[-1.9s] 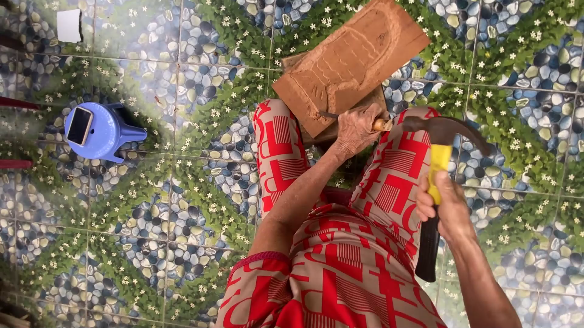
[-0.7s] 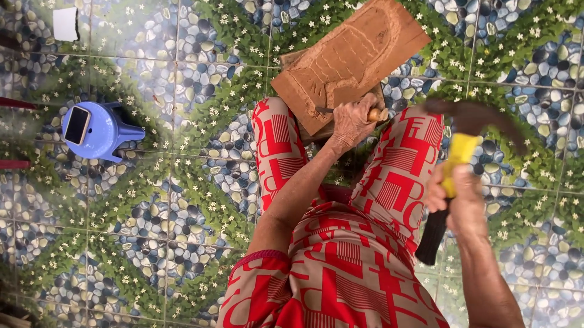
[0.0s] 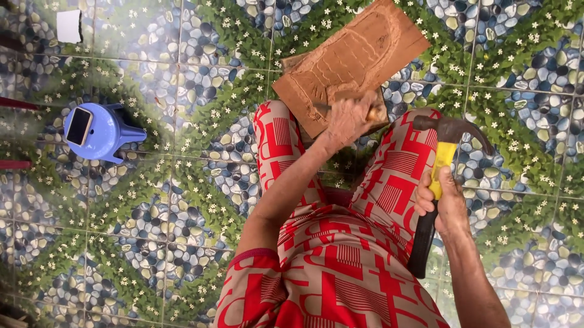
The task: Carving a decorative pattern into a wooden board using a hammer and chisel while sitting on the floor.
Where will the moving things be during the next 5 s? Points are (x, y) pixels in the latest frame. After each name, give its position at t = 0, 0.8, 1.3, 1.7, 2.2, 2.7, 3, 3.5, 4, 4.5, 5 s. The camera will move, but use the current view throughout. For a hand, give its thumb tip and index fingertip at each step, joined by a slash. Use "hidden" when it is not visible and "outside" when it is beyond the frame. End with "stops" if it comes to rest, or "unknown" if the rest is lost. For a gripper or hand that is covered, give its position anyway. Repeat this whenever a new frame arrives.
claw hammer with yellow and black handle: (440, 175) (445, 60) (464, 88) (443, 120) (385, 152) (380, 154) (379, 153) (457, 166) (481, 183) (501, 182) (503, 182)
chisel with wooden handle: (349, 110) (284, 76) (288, 79) (343, 108) (364, 139) (353, 128) (351, 128) (350, 122) (351, 120) (354, 120) (356, 121)
carved wooden board: (351, 66) (350, 68) (355, 77) stops
left hand: (377, 119)/(364, 114) (289, 82)/(298, 64) (303, 79)/(300, 69) (371, 113)/(368, 100) (398, 145)/(383, 142) (384, 126)/(370, 128) (382, 123)/(370, 127) (378, 115)/(367, 116) (379, 111)/(370, 113) (380, 108)/(374, 111) (387, 117)/(374, 119)
right hand: (449, 167)/(426, 184) (440, 51)/(440, 50) (458, 81)/(454, 79) (437, 119)/(432, 109) (382, 147)/(375, 148) (373, 147)/(369, 145) (372, 147)/(371, 146) (440, 171)/(438, 164) (454, 184)/(453, 186) (473, 185)/(471, 185) (480, 183)/(463, 188)

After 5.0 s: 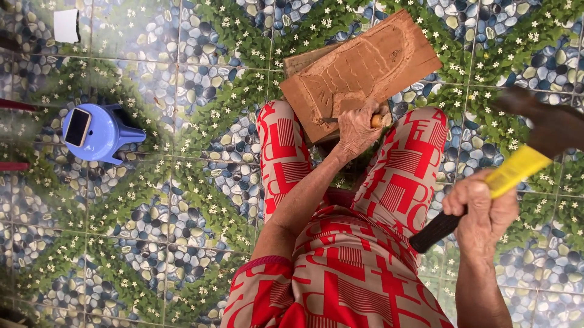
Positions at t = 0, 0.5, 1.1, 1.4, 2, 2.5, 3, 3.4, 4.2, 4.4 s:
claw hammer with yellow and black handle: (505, 179) (447, 174) (522, 193) (438, 178) (535, 190) (447, 175) (531, 186) (441, 177) (478, 175) (430, 164)
left hand: (387, 116)/(374, 118) (386, 118)/(372, 114) (383, 110)/(375, 112) (381, 121)/(377, 115) (383, 118)/(376, 114) (386, 121)/(381, 116) (386, 113)/(374, 113) (387, 121)/(377, 112) (382, 102)/(369, 106) (379, 104)/(368, 105)
right hand: (481, 181)/(465, 186) (433, 178)/(430, 184) (504, 194)/(470, 187) (424, 179)/(424, 187) (515, 187)/(489, 196) (432, 176)/(427, 182) (505, 188)/(489, 197) (432, 176)/(425, 186) (452, 173)/(438, 177) (420, 164)/(417, 171)

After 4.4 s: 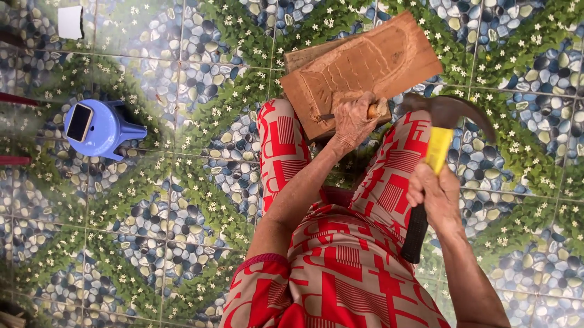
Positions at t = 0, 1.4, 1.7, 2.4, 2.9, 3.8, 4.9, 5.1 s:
claw hammer with yellow and black handle: (433, 164) (417, 167) (552, 190) (419, 172) (448, 165) (554, 191) (495, 171) (433, 177)
right hand: (423, 164)/(420, 171) (406, 170)/(403, 177) (528, 175)/(500, 183) (406, 173)/(405, 182) (457, 165)/(447, 175) (547, 186)/(515, 190) (470, 168)/(450, 183) (423, 175)/(421, 182)

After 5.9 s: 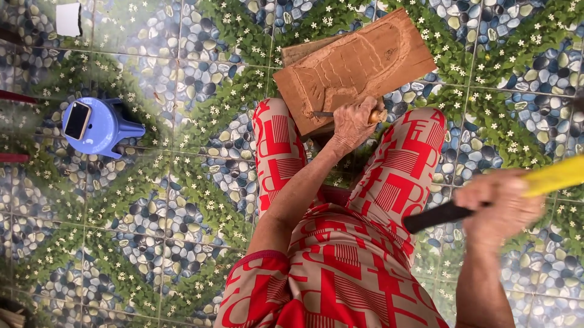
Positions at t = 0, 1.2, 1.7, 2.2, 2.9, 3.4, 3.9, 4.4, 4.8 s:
claw hammer with yellow and black handle: (534, 183) (425, 165) (434, 170) (452, 174) (423, 175) (471, 177) (485, 184) (441, 171) (518, 187)
left hand: (379, 112)/(372, 108) (367, 103)/(365, 103) (379, 111)/(372, 116) (376, 113)/(370, 111) (373, 116)/(372, 115) (375, 111)/(368, 112) (367, 107)/(367, 104) (377, 108)/(366, 109) (372, 110)/(362, 115)
right hand: (516, 173)/(493, 179) (408, 168)/(404, 172) (422, 174)/(418, 178) (432, 176)/(425, 182) (410, 179)/(409, 181) (448, 183)/(444, 190) (457, 181)/(439, 201) (425, 174)/(421, 177) (498, 189)/(473, 203)

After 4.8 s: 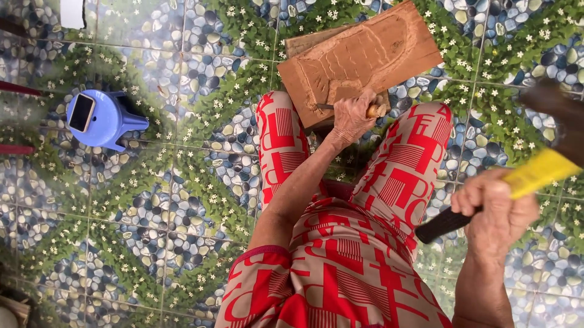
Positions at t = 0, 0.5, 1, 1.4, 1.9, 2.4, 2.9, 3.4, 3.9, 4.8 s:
claw hammer with yellow and black handle: (525, 180) (455, 160) (463, 170) (449, 171) (429, 172) (427, 177) (412, 168) (482, 170) (451, 175) (430, 165)
left hand: (377, 104)/(366, 108) (381, 109)/(374, 109) (378, 118)/(383, 107) (384, 122)/(383, 109) (381, 108)/(374, 106) (380, 108)/(369, 113) (376, 111)/(368, 104) (373, 109)/(371, 109) (378, 104)/(372, 105) (376, 101)/(367, 104)
right hand: (504, 182)/(479, 196) (443, 161)/(438, 171) (448, 172)/(444, 183) (434, 174)/(431, 183) (419, 176)/(415, 183) (418, 175)/(416, 182) (398, 168)/(405, 175) (459, 176)/(453, 184) (435, 182)/(433, 191) (414, 175)/(418, 175)

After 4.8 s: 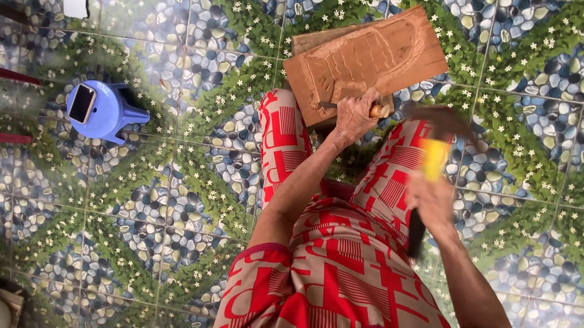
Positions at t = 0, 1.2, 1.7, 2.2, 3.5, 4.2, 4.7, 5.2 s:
claw hammer with yellow and black handle: (432, 169) (437, 173) (439, 175) (441, 178) (435, 180) (424, 181) stops
chisel with wooden handle: (353, 108) (355, 115) (352, 113) (354, 113) (346, 127) (294, 110) stops
left hand: (381, 102)/(371, 105) (380, 118)/(371, 119) (370, 109)/(370, 111) (378, 116)/(373, 114) (368, 140)/(367, 134) (317, 108)/(314, 99) (313, 114)/(308, 101) (327, 118)/(315, 104)
right hand: (416, 177)/(420, 177) (424, 177)/(420, 182) (439, 175)/(429, 180) (424, 181)/(420, 184) (423, 176)/(422, 183) (413, 175)/(412, 182) stops

